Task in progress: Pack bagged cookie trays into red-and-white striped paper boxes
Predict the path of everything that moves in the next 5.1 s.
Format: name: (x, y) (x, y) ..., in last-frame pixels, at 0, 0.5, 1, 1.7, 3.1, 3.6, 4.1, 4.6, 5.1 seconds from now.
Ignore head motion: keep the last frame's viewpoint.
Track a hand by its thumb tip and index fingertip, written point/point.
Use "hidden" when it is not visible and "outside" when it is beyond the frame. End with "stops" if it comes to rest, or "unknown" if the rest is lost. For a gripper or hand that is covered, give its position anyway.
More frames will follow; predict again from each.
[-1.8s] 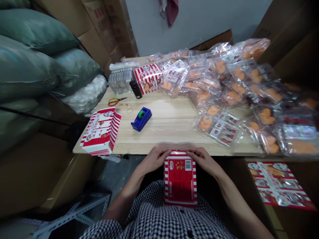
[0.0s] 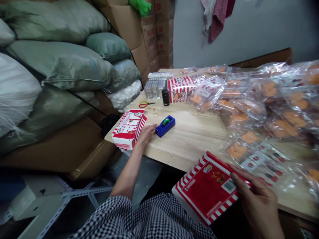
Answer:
red-and-white striped paper box: (209, 189) (211, 158) (202, 153) (196, 166) (185, 144) (190, 145) (196, 157) (198, 158) (199, 158)
bagged cookie tray: (252, 163) (252, 163) (252, 163) (252, 163) (210, 154) (148, 145) (158, 161) (160, 160) (164, 156)
left hand: (158, 127)/(157, 130) (164, 135)/(165, 135) (201, 151)/(186, 132) (196, 158)/(199, 150) (197, 160)/(199, 153) (142, 151)/(140, 147) (154, 163)/(154, 163) (155, 163)/(156, 162) (162, 157)/(166, 154)
right hand: (233, 175)/(234, 168) (232, 167)/(233, 159) (209, 164)/(208, 152) (231, 160)/(227, 154) unknown

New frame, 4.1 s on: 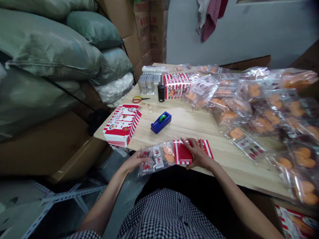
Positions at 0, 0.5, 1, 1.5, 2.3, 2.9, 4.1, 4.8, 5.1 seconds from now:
red-and-white striped paper box: (192, 152) (194, 153) (195, 153) (193, 154) (190, 155) (207, 148) (202, 151) (192, 193) (191, 197)
bagged cookie tray: (156, 158) (158, 157) (161, 152) (165, 154) (175, 147) (206, 143) (202, 144) hidden hidden
left hand: (152, 160)/(152, 160) (153, 159)/(154, 158) (160, 153)/(163, 151) (167, 154)/(168, 149) (179, 147)/(180, 152) (198, 155)/(201, 145) (191, 143)/(195, 139) (186, 163)/(187, 158) (182, 168)/(187, 168)
right hand: (187, 169)/(182, 138) (188, 168)/(185, 138) (188, 168)/(184, 140) (187, 170)/(183, 143) (179, 165)/(189, 140) (222, 156)/(225, 144) (225, 147)/(217, 146) (208, 170)/(207, 168) (206, 176)/(204, 172)

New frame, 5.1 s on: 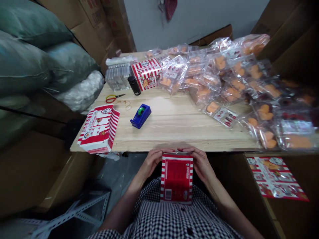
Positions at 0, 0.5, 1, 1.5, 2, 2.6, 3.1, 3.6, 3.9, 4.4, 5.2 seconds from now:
red-and-white striped paper box: (177, 177) (177, 174) (178, 174) (178, 175) (178, 177) (178, 175) (191, 141) (178, 133) (174, 134) (175, 132) (200, 131)
left hand: (165, 154)/(170, 153) (169, 150)/(173, 150) (175, 150)/(179, 147) (176, 149)/(179, 150) (171, 159)/(177, 151) (166, 146)/(170, 140) (138, 117)/(135, 120) (132, 124)/(132, 127) (145, 123)/(147, 123) (176, 127)/(163, 116) (193, 151)/(202, 147)
right hand: (189, 154)/(186, 152) (188, 151)/(183, 153) (184, 149)/(181, 148) (184, 150)/(183, 149) (189, 159)/(181, 152) (183, 154)/(178, 150) (200, 135)/(198, 128) (185, 131)/(183, 128) (183, 134)/(178, 130) (182, 135)/(179, 125) (235, 147)/(226, 136)

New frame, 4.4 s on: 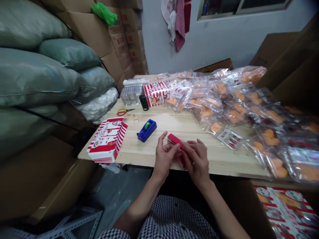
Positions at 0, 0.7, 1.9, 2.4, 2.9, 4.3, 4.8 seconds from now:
red-and-white striped paper box: (178, 149) (201, 151) hidden hidden hidden hidden hidden
red-and-white striped paper box: (107, 137) (107, 137) (107, 137) (109, 136) (113, 119) (181, 163) (177, 174)
left hand: (179, 144)/(167, 132) (195, 170)/(203, 167) unknown
right hand: (185, 152)/(182, 143) (236, 171)/(228, 158) unknown

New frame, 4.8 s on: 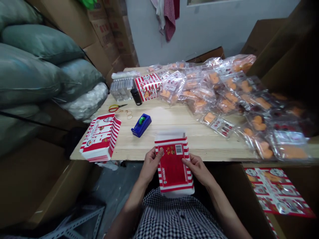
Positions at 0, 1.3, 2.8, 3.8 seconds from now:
red-and-white striped paper box: (174, 165) (177, 178) (181, 183) (182, 180)
left hand: (164, 152)/(167, 146) (165, 153)/(165, 153) (172, 156)/(174, 158) (178, 153)/(180, 155)
right hand: (183, 159)/(178, 155) (188, 154)/(187, 153) (189, 157)/(190, 160) (189, 154)/(183, 153)

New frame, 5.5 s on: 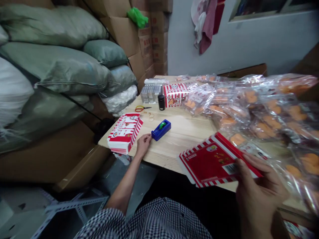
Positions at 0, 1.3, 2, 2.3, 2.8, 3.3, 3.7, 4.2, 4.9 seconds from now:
red-and-white striped paper box: (217, 161) (201, 182) (182, 146) (184, 147) (184, 146) (183, 147) (188, 151) (190, 158) (192, 159)
bagged cookie tray: (248, 145) (248, 145) (250, 147) (252, 145) (215, 145) (144, 153) (150, 166) (155, 165) (160, 156)
left hand: (152, 136)/(152, 139) (199, 154)/(205, 150) (185, 136)/(185, 130) (188, 141)/(188, 134) (208, 161)/(214, 146) (139, 158)/(138, 154) (146, 166)/(147, 163) (152, 164)/(153, 162) (156, 149)/(155, 145)
right hand: (236, 159)/(242, 156) (210, 154)/(209, 154) (231, 146)/(238, 138) (240, 142)/(237, 143) (231, 147)/(231, 154) (189, 162)/(173, 140) (182, 166)/(174, 140) (184, 173)/(175, 146) (181, 173)/(178, 145)

